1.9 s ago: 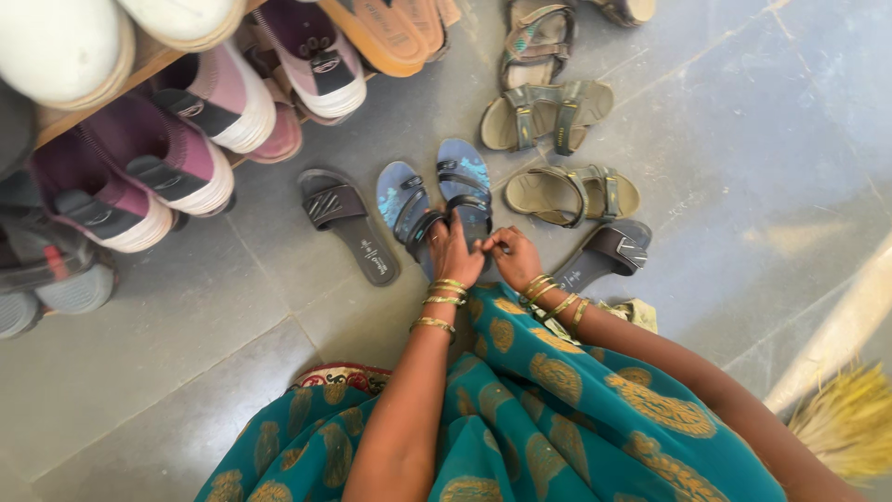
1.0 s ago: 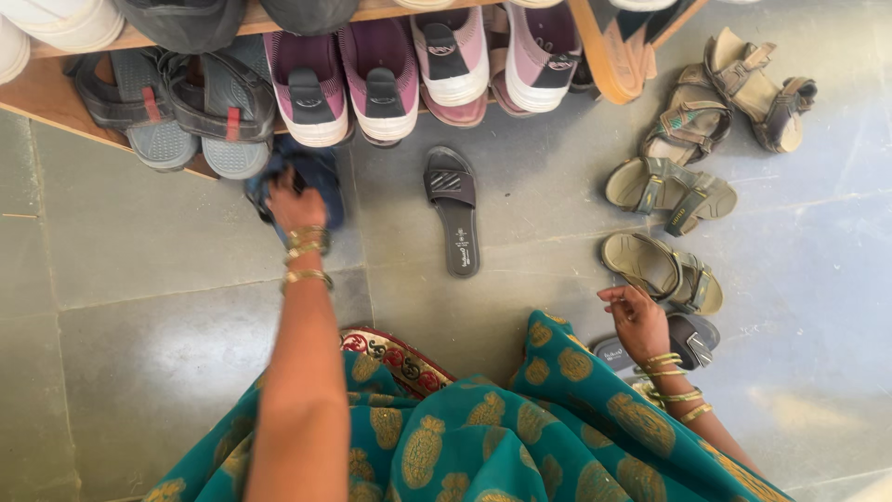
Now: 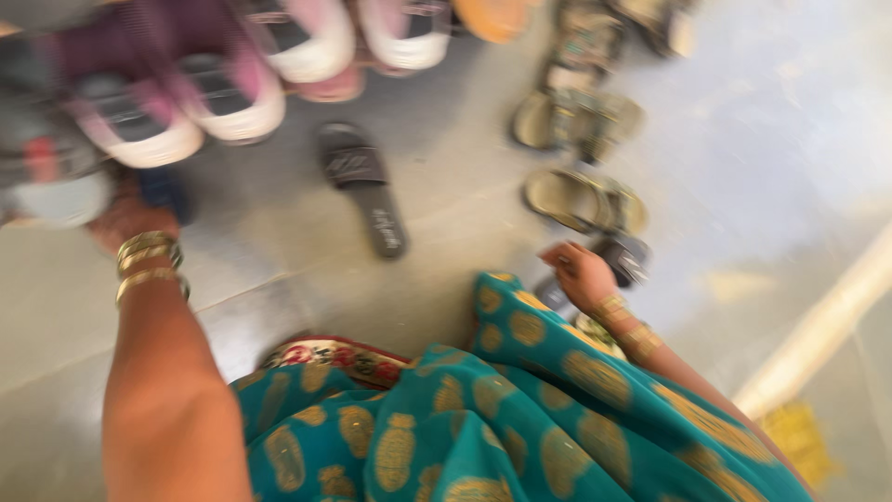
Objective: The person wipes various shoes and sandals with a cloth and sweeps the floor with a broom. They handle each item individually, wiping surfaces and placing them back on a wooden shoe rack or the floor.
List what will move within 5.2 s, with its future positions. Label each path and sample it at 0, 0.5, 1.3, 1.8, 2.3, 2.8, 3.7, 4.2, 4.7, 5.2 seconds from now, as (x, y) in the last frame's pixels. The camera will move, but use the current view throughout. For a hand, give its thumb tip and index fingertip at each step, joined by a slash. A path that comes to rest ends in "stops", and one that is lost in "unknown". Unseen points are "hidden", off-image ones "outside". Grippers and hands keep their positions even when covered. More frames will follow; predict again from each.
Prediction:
black slide with white stripes: (362, 188) (362, 188) (362, 188) (354, 201) (350, 197) (326, 185) (272, 137) stops
black slide with white stripes: (602, 268) (602, 268) (463, 221) (293, 238) (290, 218) (269, 197) (234, 157) stops
olive green strap sandal: (585, 202) (585, 202) (585, 202) (585, 202) (585, 202) (585, 202) (574, 192) (526, 220) (489, 223) (454, 196)
olive green strap sandal: (576, 123) (576, 123) (576, 123) (576, 123) (576, 123) (576, 123) (576, 123) (576, 123) (574, 114) (540, 189)
left hand: (147, 212)/(105, 181) (465, 245)/(467, 215) (416, 238)/(398, 217) (289, 260)/(247, 257) (365, 245)/(340, 214) (334, 202)/(299, 180) (381, 193)/(355, 168) (503, 251)/(490, 237) (519, 247)/(507, 230) (477, 228)/(468, 211)
right hand: (561, 270)/(545, 260) (642, 218)/(657, 210) (471, 263)/(469, 206) (387, 248)/(360, 211) (369, 241)/(367, 194) (418, 238)/(403, 217) (557, 207)/(565, 181) (529, 230)/(515, 204) (559, 150)/(566, 131) (522, 218)/(520, 194)

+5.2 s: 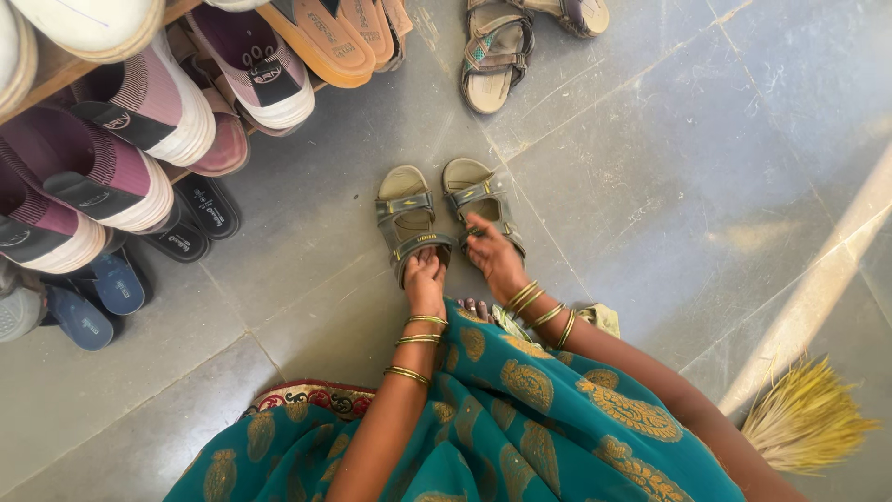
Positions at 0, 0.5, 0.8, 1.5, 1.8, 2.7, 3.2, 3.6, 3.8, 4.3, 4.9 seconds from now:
olive green strap sandal: (410, 226) (409, 232) (407, 235) (336, 312) (252, 348) (189, 371) (173, 376) (193, 382) (192, 375) (282, 324) (301, 298)
olive green strap sandal: (482, 212) (459, 211) (455, 214) (392, 297) (309, 315) (245, 327) (230, 330) (236, 324) (232, 313) (339, 288) (370, 284)
yellow grass hand broom: (801, 423) (801, 423) (801, 423) (813, 471) (793, 471) (290, 145) (649, 241) (353, 298) (410, 281) (591, 214) (817, 282)
left hand: (436, 256)/(426, 238) (456, 253)/(433, 234) (454, 250)/(441, 243) (377, 308)/(366, 305) (293, 325)/(291, 329) (228, 337)/(227, 337) (213, 340)/(209, 339) (206, 341)/(197, 337) (216, 329)/(209, 322) (314, 288)/(304, 283) (354, 282)/(341, 273)
right hand: (476, 240)/(472, 215) (450, 241)/(442, 225) (450, 252)/(438, 239) (651, 362)/(659, 349) (660, 373)/(656, 362) (342, 156)/(355, 118) (623, 298)/(654, 285) (452, 358)/(450, 319) (489, 330)/(495, 299) (630, 326)/(651, 298) (770, 340)/(788, 333)

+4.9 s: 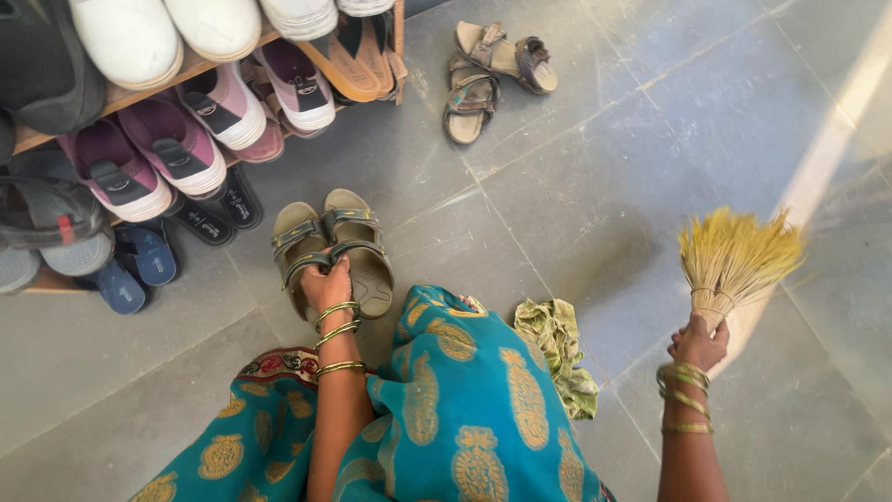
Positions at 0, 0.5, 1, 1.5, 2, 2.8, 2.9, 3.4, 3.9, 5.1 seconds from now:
olive green strap sandal: (302, 258) (335, 233) (362, 206) (364, 224) (336, 230) (267, 180) (256, 177) stops
olive green strap sandal: (358, 251) (388, 235) (413, 230) (407, 256) (379, 256) (310, 171) (299, 164) stops
beige sandal with brown straps: (471, 100) (471, 100) (471, 100) (471, 100) (471, 100) (471, 100) (471, 100) (471, 100) (477, 107) (421, 144)
yellow grass hand broom: (729, 268) (615, 228) (621, 239) stops
green and white cloth: (555, 351) (555, 351) (779, 180) (500, 175) (447, 319) (472, 242) (472, 244) (548, 258) (547, 264) (546, 252)
left hand: (346, 255)/(336, 248) (371, 243)/(364, 237) (378, 247)/(384, 228) (376, 256)/(385, 236) (349, 254)/(350, 238) (291, 151)/(280, 147) (296, 155)/(282, 157) (474, 146)/(479, 112) (492, 88)/(525, 42) (490, 198)/(473, 162)
right hand: (691, 311)/(708, 308) (575, 301)/(599, 299) (743, 234)/(829, 256) (549, 197)/(564, 165) (473, 326)/(460, 317) (507, 305)/(518, 275) (520, 298)/(527, 270) (531, 315)/(547, 290) (531, 326)/(542, 304) (527, 314)/(541, 288)

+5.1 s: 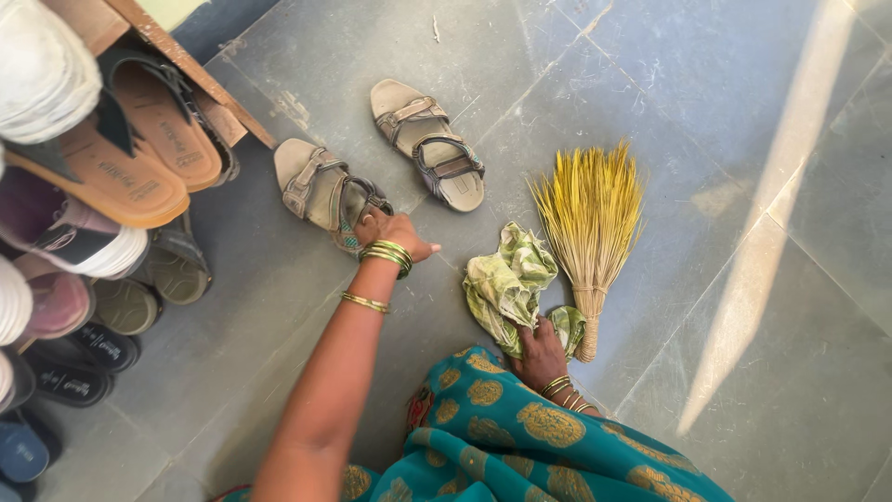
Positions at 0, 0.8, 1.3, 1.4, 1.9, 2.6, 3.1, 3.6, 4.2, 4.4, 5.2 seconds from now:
olive green strap sandal: (123, 304) (123, 304) (123, 304) (123, 304) (123, 304) (123, 304) (123, 304) (123, 304) (123, 304) (123, 304) (115, 324)
olive green strap sandal: (173, 265) (173, 265) (173, 265) (173, 265) (173, 265) (173, 265) (173, 265) (173, 265) (173, 265) (173, 265) (166, 285)
beige sandal with brown straps: (329, 195) (359, 183) (328, 274) (310, 286) (273, 328) (291, 314) (294, 279) (231, 240) stops
beige sandal with brown straps: (426, 144) (429, 142) (370, 302) (344, 334) (318, 353) (344, 360) (350, 305) (291, 220) (292, 206) stops
green and white cloth: (513, 286) (517, 287) (694, 197) (754, 167) (681, 178) (497, 280) (473, 291) (468, 297) stops
left hand: (432, 239)/(402, 196) (455, 168)/(416, 144) (345, 305)/(357, 295) (327, 333)/(343, 323) (292, 386)/(300, 363) (318, 370)/(290, 339) (324, 296)/(299, 302) (252, 219)/(245, 229) (252, 194)/(217, 205) (261, 221)/(220, 212) (132, 258)/(94, 268)

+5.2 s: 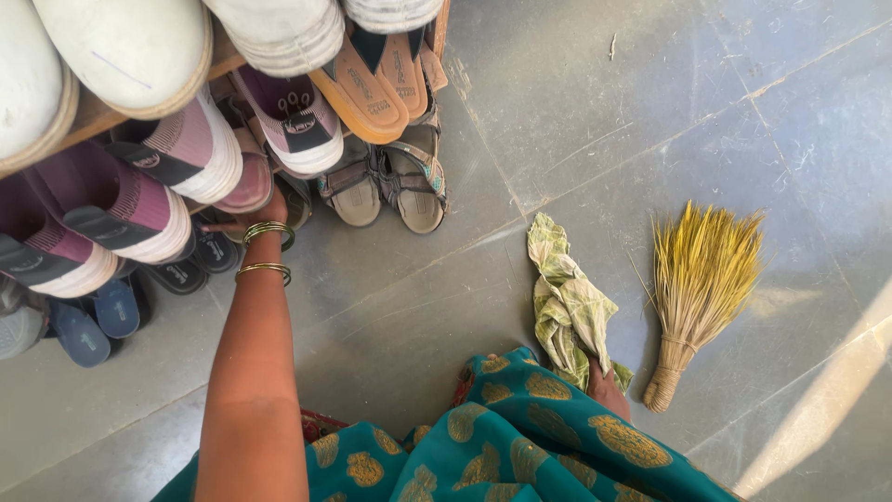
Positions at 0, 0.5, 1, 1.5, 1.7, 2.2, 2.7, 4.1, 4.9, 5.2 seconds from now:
blue patterned slipper: (79, 335) (79, 335) (79, 335) (79, 335) (79, 335) (79, 335) (79, 335) (79, 335) (56, 341) (21, 371)
blue patterned slipper: (117, 307) (117, 307) (117, 307) (117, 307) (117, 307) (117, 307) (117, 307) (117, 307) (116, 315) (82, 331)
black slide with white stripes: (213, 248) (213, 248) (213, 248) (213, 248) (213, 248) (213, 248) (213, 248) (213, 248) (226, 231) (224, 307)
black slide with white stripes: (177, 272) (177, 272) (177, 272) (177, 272) (177, 272) (177, 272) (177, 272) (177, 272) (197, 261) (188, 339)
beige sandal with brown straps: (418, 167) (418, 167) (418, 167) (428, 165) (424, 170) (404, 163) (405, 150) (366, 172) stops
left hand: (260, 167)/(221, 164) (340, 180)/(316, 161) (330, 145)/(299, 134) (414, 181)/(422, 141) (397, 152)/(397, 117) (391, 149)/(379, 115) (405, 179)/(439, 136) (121, 394)/(107, 360) (105, 284)/(82, 267) (59, 321)/(63, 296)
right hand: (567, 390)/(594, 352) (568, 389)/(594, 352) (567, 390)/(594, 351) (571, 390)/(594, 350) (569, 386)/(595, 349) (579, 391)/(601, 348) (585, 382)/(609, 344) (420, 354)/(399, 311) (182, 227)/(185, 214) (217, 305)/(221, 307)

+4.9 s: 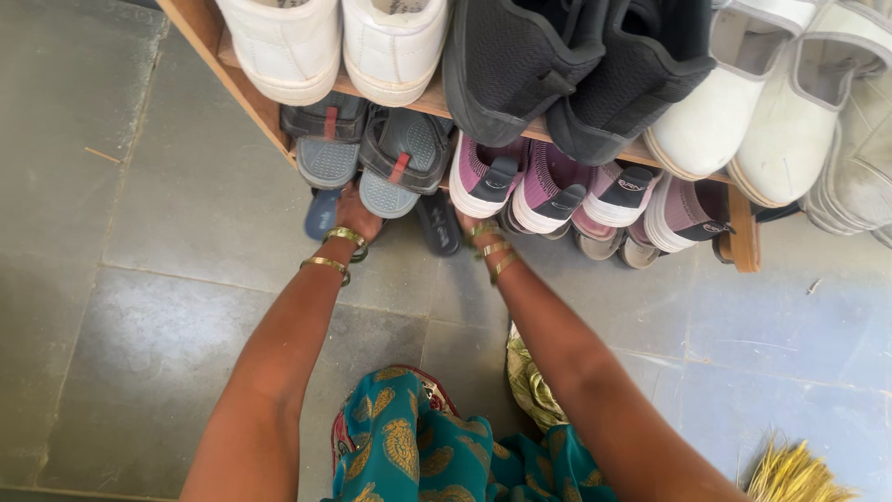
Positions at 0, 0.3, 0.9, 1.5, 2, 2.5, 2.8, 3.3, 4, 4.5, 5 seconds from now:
blue patterned slipper: (322, 213) (324, 227) (338, 216) (349, 214) (349, 214) (349, 214) (349, 214) (349, 214) (331, 203) (334, 202) (337, 178)
blue patterned slipper: (367, 223) (372, 226) (382, 234) (383, 229) (383, 223) (383, 223) (378, 223) (370, 224) (361, 224) (366, 208) (372, 190)
black slide with white stripes: (470, 216) (451, 273) (471, 254) (477, 244) (480, 246) (438, 235) (436, 231) (430, 220) stops
black slide with white stripes: (439, 223) (418, 280) (423, 250) (431, 230) (425, 227) (405, 224) hidden hidden hidden hidden hidden
left hand: (383, 198)/(370, 173) (368, 210)/(370, 191) (384, 211)/(385, 185) (416, 245)/(398, 197) (468, 254)/(464, 216) (452, 223)/(453, 199) (419, 252)/(428, 197) (416, 207)/(411, 183) (390, 184)/(375, 158) (386, 218)/(373, 177) (410, 289)/(391, 259)
right hand: (453, 194)/(456, 185) (464, 273)/(458, 274) (455, 250)/(454, 252) (516, 222)/(543, 205) (535, 225)/(548, 215) (526, 226)/(538, 225) (524, 221)/(536, 218) (525, 225)/(540, 216) (526, 229)/(541, 221) (525, 227)/(534, 220) (500, 316)/(520, 281)

